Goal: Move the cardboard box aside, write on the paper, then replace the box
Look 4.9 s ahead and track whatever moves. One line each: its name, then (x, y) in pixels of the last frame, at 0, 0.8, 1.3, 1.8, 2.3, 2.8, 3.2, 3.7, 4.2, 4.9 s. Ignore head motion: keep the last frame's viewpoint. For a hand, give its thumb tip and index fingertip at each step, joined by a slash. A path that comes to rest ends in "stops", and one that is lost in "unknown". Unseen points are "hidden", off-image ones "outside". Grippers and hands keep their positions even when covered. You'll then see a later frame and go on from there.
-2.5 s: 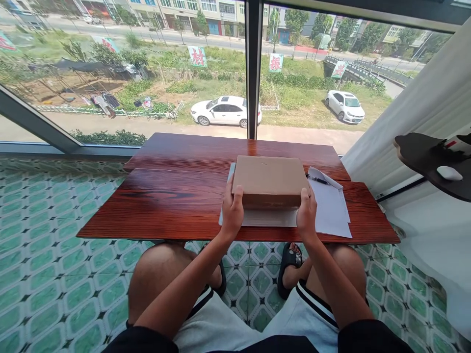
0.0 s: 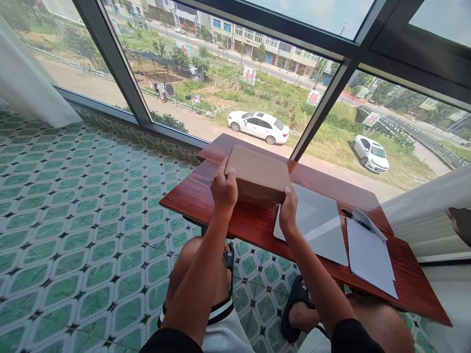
brown cardboard box: (258, 176) (254, 179) (250, 181) (245, 181) stops
black pen: (353, 218) (353, 218) (353, 218) (353, 218) (353, 218) (353, 218) (353, 218) (355, 216) (350, 216) (383, 236)
left hand: (231, 169)/(229, 157) (227, 174)/(225, 161) (222, 176)/(222, 164) (234, 175)/(235, 155) (284, 193)/(294, 186) (330, 246)/(343, 246) (355, 285)/(366, 282) (369, 306)/(383, 308) (357, 305)/(373, 306) (360, 307)/(375, 306)
right hand: (288, 188)/(282, 179) (281, 192)/(279, 181) (277, 190)/(278, 181) (281, 192)/(287, 181) (322, 214)/(318, 227) (335, 230)/(343, 242) (364, 221)/(360, 220) (361, 223)/(358, 220) (356, 222)/(357, 224) (365, 224)/(364, 230)

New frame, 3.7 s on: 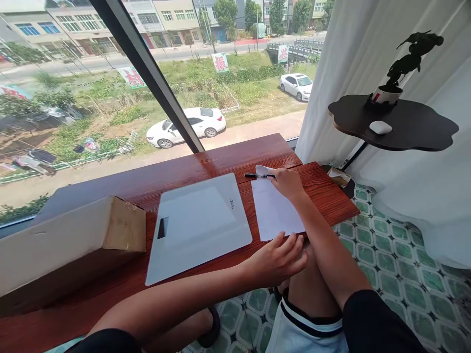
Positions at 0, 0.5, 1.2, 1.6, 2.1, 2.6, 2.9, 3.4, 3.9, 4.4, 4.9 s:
black pen: (260, 176) (259, 176) (284, 180) (284, 176) (282, 178) (282, 177) (283, 177) (293, 177) (273, 193) (272, 199) (272, 199)
left hand: (291, 264)/(303, 254) (288, 266)/(300, 254) (290, 266)/(301, 253) (290, 264)/(300, 252) (290, 263)/(300, 253) (290, 263)/(301, 253) (289, 262)/(301, 253) (289, 263)/(301, 254) (290, 267)/(300, 257) (290, 273)/(299, 264) (253, 297)/(265, 289)
right hand: (268, 178)/(269, 175) (269, 178)/(272, 178) (267, 179)/(271, 184) (267, 180)/(274, 186) (267, 181)/(276, 187) (268, 181)/(277, 186) (269, 182)/(277, 187) (273, 173)/(280, 181) (272, 183)/(263, 179) (269, 185)/(261, 186) (262, 182)/(259, 180)

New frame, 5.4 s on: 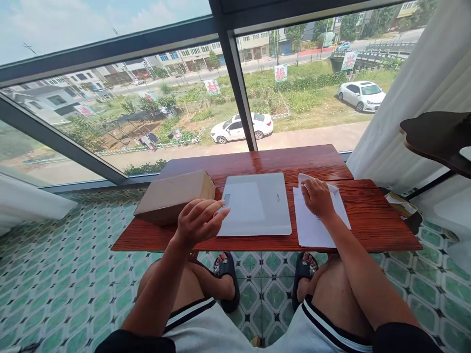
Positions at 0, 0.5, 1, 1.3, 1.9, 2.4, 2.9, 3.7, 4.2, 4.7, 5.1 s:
brown cardboard box: (175, 197) (175, 197) (175, 197) (175, 197) (184, 197) (185, 197) (183, 194) (215, 183) (246, 182) (260, 187) (263, 189)
left hand: (218, 212)/(227, 213) (182, 206)/(188, 197) (157, 203)/(159, 188) (138, 204)/(136, 190) (155, 202)/(144, 197) (156, 201)/(147, 198) (147, 200)/(142, 195) (174, 197)/(172, 183) (201, 195)/(205, 180) (219, 199)/(223, 184) (221, 200)/(224, 186)
right hand: (303, 186)/(302, 187) (295, 192)/(297, 192) (264, 187)/(264, 182) (216, 184)/(226, 173) (194, 194)/(211, 183) (195, 194)/(207, 182) (199, 191)/(208, 180) (238, 186)/(243, 174) (273, 187)/(273, 179) (291, 190)/(286, 184) (292, 192)/(288, 188)

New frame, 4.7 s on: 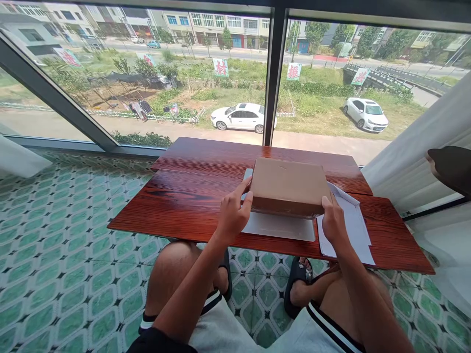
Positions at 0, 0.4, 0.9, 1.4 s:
right hand: (325, 197)/(315, 189) (326, 199)/(316, 193) (324, 201)/(318, 192) (329, 200)/(326, 187)

